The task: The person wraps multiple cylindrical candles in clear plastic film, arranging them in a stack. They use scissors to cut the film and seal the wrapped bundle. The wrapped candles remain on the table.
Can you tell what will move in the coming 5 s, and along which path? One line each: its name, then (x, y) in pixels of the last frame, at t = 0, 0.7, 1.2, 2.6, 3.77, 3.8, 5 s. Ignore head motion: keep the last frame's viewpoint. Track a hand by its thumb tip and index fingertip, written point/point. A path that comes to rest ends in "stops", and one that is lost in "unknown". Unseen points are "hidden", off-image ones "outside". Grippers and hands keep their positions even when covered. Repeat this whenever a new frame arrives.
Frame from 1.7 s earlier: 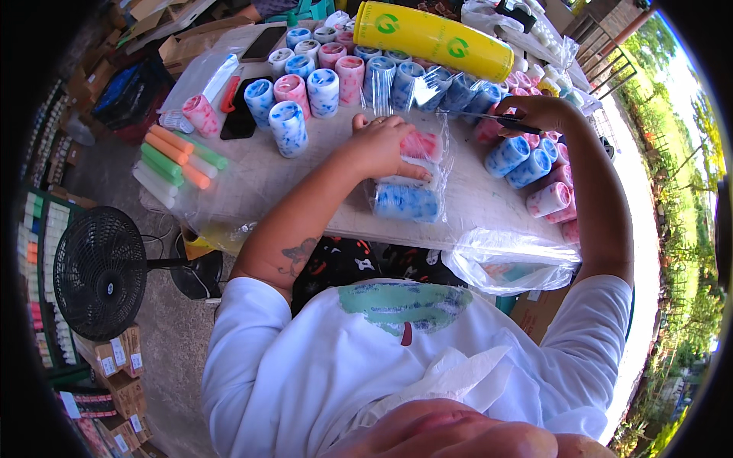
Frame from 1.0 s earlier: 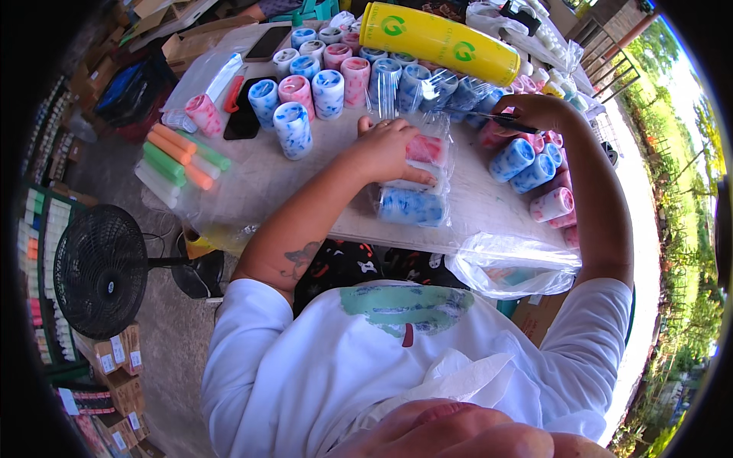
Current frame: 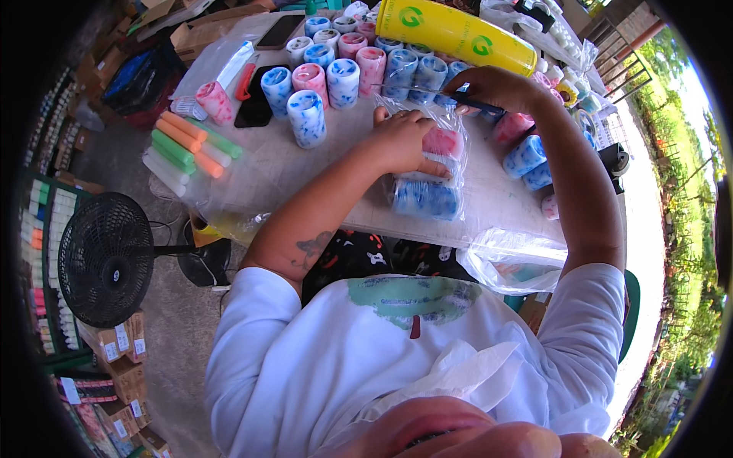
black-handled scissors: (456, 97) (497, 152) (440, 117) (527, 197) stops
left hand: (444, 180)/(431, 121) (439, 176)/(426, 121) (445, 179)/(430, 122) (442, 176)/(429, 122) (445, 185)/(434, 131) (445, 186)/(434, 132) (430, 120)/(424, 124)
right hand: (454, 112)/(446, 93) (495, 171)/(508, 146) (449, 124)/(446, 109) (460, 141)/(463, 137) (461, 147)/(456, 140) (461, 149)/(456, 141) (438, 150)/(450, 146)

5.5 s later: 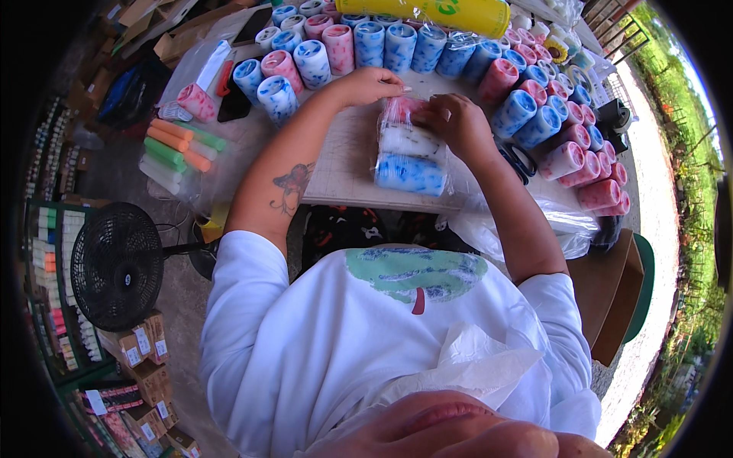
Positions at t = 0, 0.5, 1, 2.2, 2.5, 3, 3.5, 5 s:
left hand: (401, 88)/(402, 89) (397, 79)/(401, 82) (413, 96)/(409, 96) (394, 77)/(396, 77) (412, 95)/(409, 98) (393, 79)/(391, 79) (367, 104)/(376, 101) (392, 98)/(377, 115)
right hand: (418, 116)/(431, 111) (417, 118)/(430, 107) (421, 116)/(432, 113) (420, 118)/(431, 113) (419, 120)/(432, 112) (417, 122)/(429, 114) (413, 122)/(407, 103) (414, 126)/(416, 111)

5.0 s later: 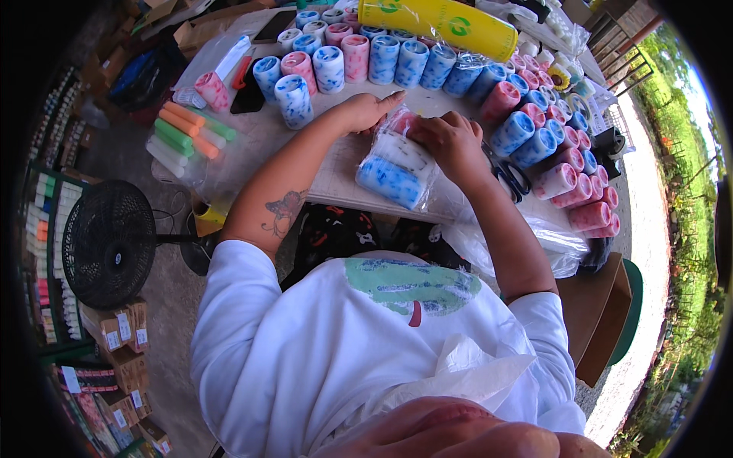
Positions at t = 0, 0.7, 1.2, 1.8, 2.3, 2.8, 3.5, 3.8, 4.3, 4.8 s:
film-wrapped bundle of three candles: (401, 155) (397, 151) (401, 152) (404, 153) (404, 153) (399, 151) (410, 162) (408, 160) (419, 164) (414, 161)
left hand: (398, 110)/(382, 124) (389, 90)/(373, 99) (406, 98)/(401, 99) (405, 101)/(398, 102) (402, 98)/(396, 99) (389, 74)/(375, 49) (422, 144)/(416, 90) (415, 143)/(410, 98) (430, 146)/(419, 106) (418, 131)/(415, 109)
right hand: (417, 136)/(420, 123) (417, 136)/(417, 125) (421, 110)/(426, 108) (422, 95)/(425, 102) (409, 108)/(410, 107) (423, 134)/(404, 119) (432, 130)/(419, 117) (479, 107)/(474, 91) (456, 64)/(448, 52) (453, 158)/(454, 157)

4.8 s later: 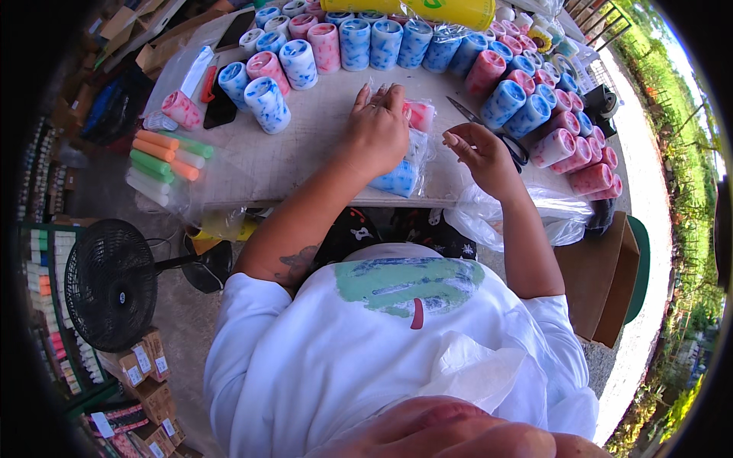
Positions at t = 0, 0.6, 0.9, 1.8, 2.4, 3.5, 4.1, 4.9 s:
film-wrapped bundle of three candles: (405, 147) (403, 144) (401, 145) (409, 146) (391, 141) (398, 145) stops
left hand: (405, 114)/(398, 92) (404, 114)/(404, 91) (409, 118)/(403, 93) (408, 115)/(404, 92) (385, 110)/(387, 85) (382, 99)/(375, 79) (387, 95)/(373, 70) (387, 105)/(364, 66)
right hand: (446, 138)/(446, 137) (443, 113)/(450, 122) (437, 129)/(448, 133) (575, 116)/(572, 113) (627, 124)/(621, 130) (545, 95)/(528, 85) (404, 105)/(396, 103) (395, 102)/(417, 93)

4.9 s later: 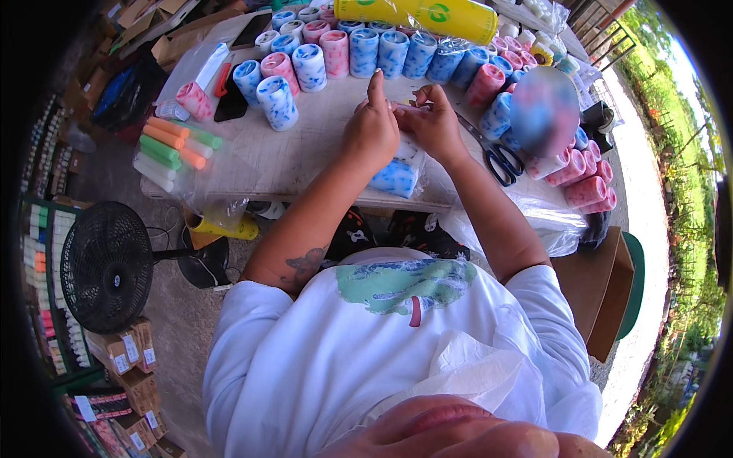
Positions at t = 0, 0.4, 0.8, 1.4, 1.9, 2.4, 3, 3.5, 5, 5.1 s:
film-wrapped bundle of three candles: (401, 151) (400, 148) (398, 148) (393, 145) (376, 138) (379, 136) (376, 129) (371, 131) stops
left hand: (389, 111)/(369, 74) (387, 105)/(371, 60) (389, 109)/(384, 60) (414, 200)/(402, 134) (366, 205)/(353, 135) (400, 177)/(380, 146) (381, 160)/(359, 143) (364, 165)/(354, 164) (409, 184)/(392, 172) (406, 176)/(390, 166)
right hand: (397, 109)/(418, 102) (392, 102)/(406, 90) (396, 78)/(402, 82) (431, 130)/(425, 98) (431, 154)/(435, 133) (435, 144)/(437, 145) (409, 179)/(419, 137) (420, 155)/(413, 151) (417, 160)/(398, 141) (416, 157)/(397, 138)

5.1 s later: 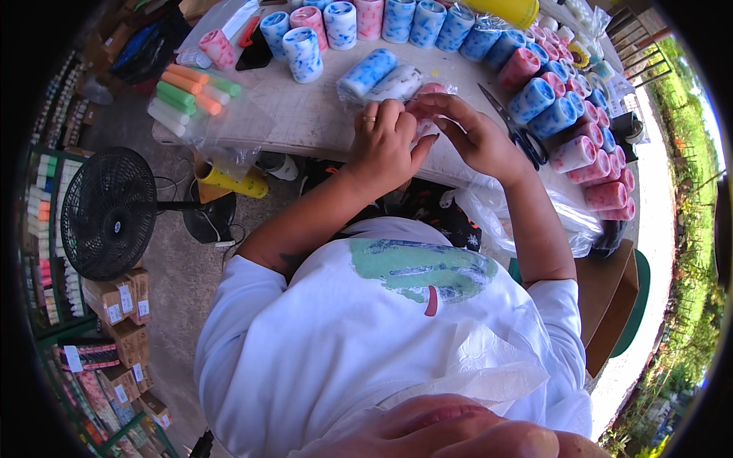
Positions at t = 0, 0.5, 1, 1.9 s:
left hand: (429, 142)/(413, 128) (399, 124)/(390, 114) (395, 145)/(391, 124) outside
right hand: (441, 123)/(424, 101) (438, 120)/(421, 90) (419, 135)/(411, 101) (426, 135)/(437, 96)

